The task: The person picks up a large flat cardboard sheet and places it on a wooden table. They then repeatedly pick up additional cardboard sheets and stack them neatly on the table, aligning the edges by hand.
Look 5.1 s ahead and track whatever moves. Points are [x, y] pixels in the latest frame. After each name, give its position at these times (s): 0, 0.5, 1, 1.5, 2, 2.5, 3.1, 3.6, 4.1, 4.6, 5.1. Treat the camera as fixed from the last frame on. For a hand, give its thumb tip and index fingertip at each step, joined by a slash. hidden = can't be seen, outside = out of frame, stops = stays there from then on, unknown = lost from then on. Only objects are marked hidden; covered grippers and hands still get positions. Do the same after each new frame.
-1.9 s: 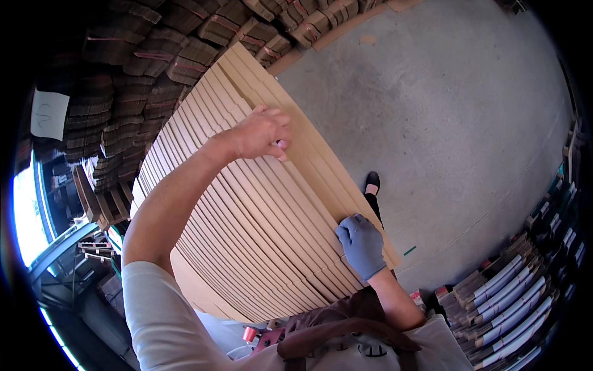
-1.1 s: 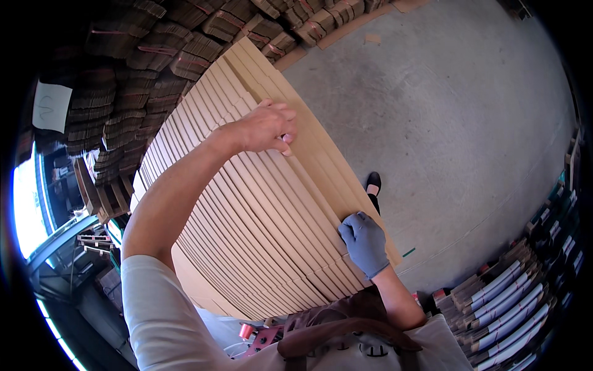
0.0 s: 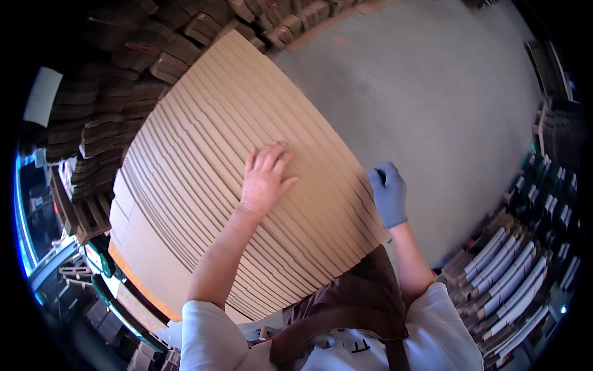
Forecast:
fanned stack of flat brown cardboard sheets: [243, 181] [247, 175] [235, 173] [234, 170] [235, 172] [234, 172] [245, 174] [250, 172] [240, 173] stops
left hand: [293, 180]/[289, 153] [290, 183]/[286, 156] [305, 177]/[300, 163] [311, 177]/[303, 162] [310, 179]/[302, 165] [307, 181]/[299, 168] [306, 181]/[299, 166] [305, 181]/[299, 165] [294, 188]/[292, 177] [294, 191]/[290, 182] [295, 192]/[290, 183]
right hand: [367, 174]/[374, 170] [320, 172]/[341, 140] [318, 171]/[337, 136] [318, 172]/[327, 143] [318, 173]/[326, 144] [317, 173]/[326, 143] [316, 171]/[325, 142] [331, 183]/[345, 156] [308, 196]/[319, 165] stops

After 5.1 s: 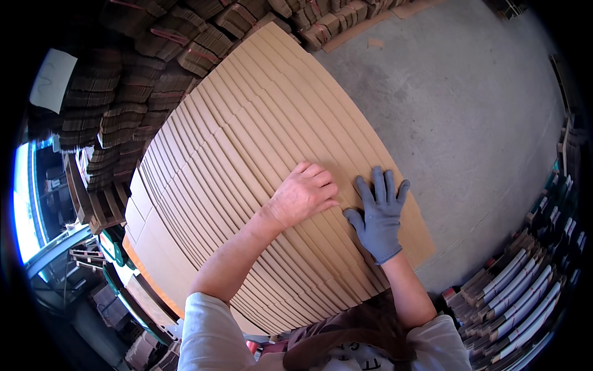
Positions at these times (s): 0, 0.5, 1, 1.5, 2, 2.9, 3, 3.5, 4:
fanned stack of flat brown cardboard sheets: [269, 182] [269, 180] [274, 177] [273, 177] [277, 176] [285, 193] [286, 193] [298, 197] [301, 199]

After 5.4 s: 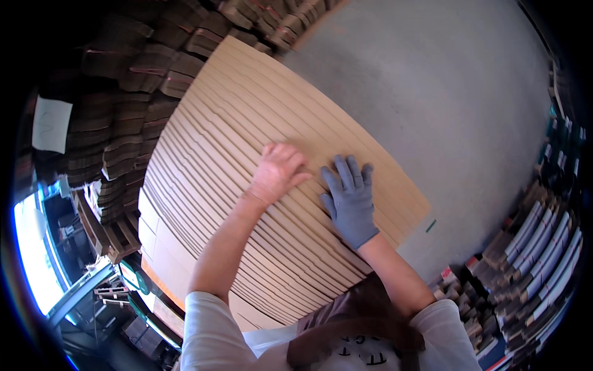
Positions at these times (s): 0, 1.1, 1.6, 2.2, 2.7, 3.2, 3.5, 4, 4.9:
left hand: [306, 176]/[301, 166] [305, 188]/[299, 179] [303, 188]/[296, 179] [303, 189]/[297, 179] [301, 198]/[295, 189] [302, 198]/[295, 189] [303, 198]/[296, 189] [299, 199]/[291, 190] [293, 202]/[284, 192]
right hand: [325, 196]/[328, 173] [325, 192]/[331, 162] [323, 191]/[330, 160] [324, 192]/[330, 160] [319, 195]/[329, 158] [321, 193]/[331, 157] [323, 192]/[332, 157] [313, 205]/[319, 172] [317, 204]/[322, 170]

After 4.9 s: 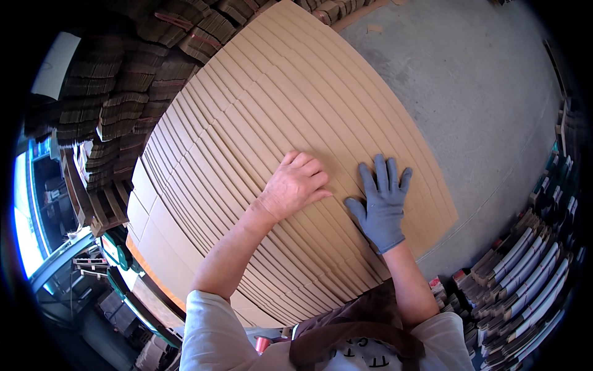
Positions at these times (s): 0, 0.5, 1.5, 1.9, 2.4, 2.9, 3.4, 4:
fanned stack of flat brown cardboard sheets: [285, 160] [287, 163] [287, 175] [282, 170] [280, 164] stops
left hand: [328, 196]/[321, 184] [327, 194]/[322, 180] [311, 198]/[309, 182] [314, 201]/[313, 183] [301, 168]/[292, 153] [298, 163]/[285, 152] stops
right hand: [349, 201]/[363, 167] [346, 202]/[361, 170] [349, 199]/[356, 172] [332, 205]/[354, 171] [336, 193]/[353, 163] unknown

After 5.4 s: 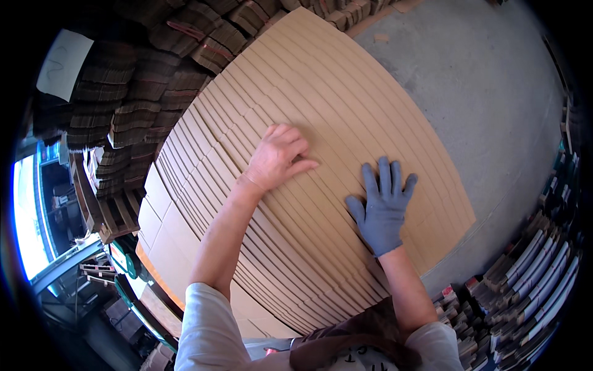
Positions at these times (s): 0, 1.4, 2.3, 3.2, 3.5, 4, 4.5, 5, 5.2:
fanned stack of flat brown cardboard sheets: [301, 167] [297, 168] [315, 185] [325, 192] [326, 193] [315, 181] [303, 173] stops
left hand: [312, 166]/[298, 154] [331, 213]/[324, 199] [324, 211]/[320, 195] [323, 211]/[318, 191] [324, 211]/[318, 192] [327, 211]/[321, 192] [314, 193]/[307, 180] [304, 188]/[295, 174] [310, 218]/[304, 203]
right hand: [349, 197]/[366, 166] [343, 203]/[362, 170] [372, 267]/[377, 261] [372, 266]/[376, 265] [371, 266]/[375, 266] [369, 254]/[376, 238] [335, 217]/[346, 188] [334, 228]/[347, 196] [336, 227]/[349, 195]

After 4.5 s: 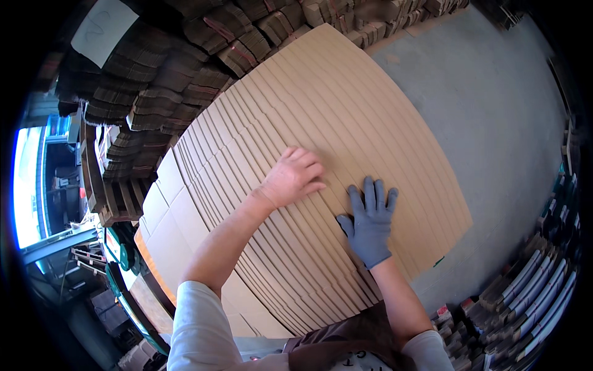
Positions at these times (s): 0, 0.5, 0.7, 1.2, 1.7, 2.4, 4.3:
left hand: [323, 191]/[318, 177] [314, 185]/[308, 171] [317, 213]/[314, 198] [319, 220]/[315, 205] [319, 221]/[314, 206] [316, 219]/[312, 204] [315, 219]/[308, 211]

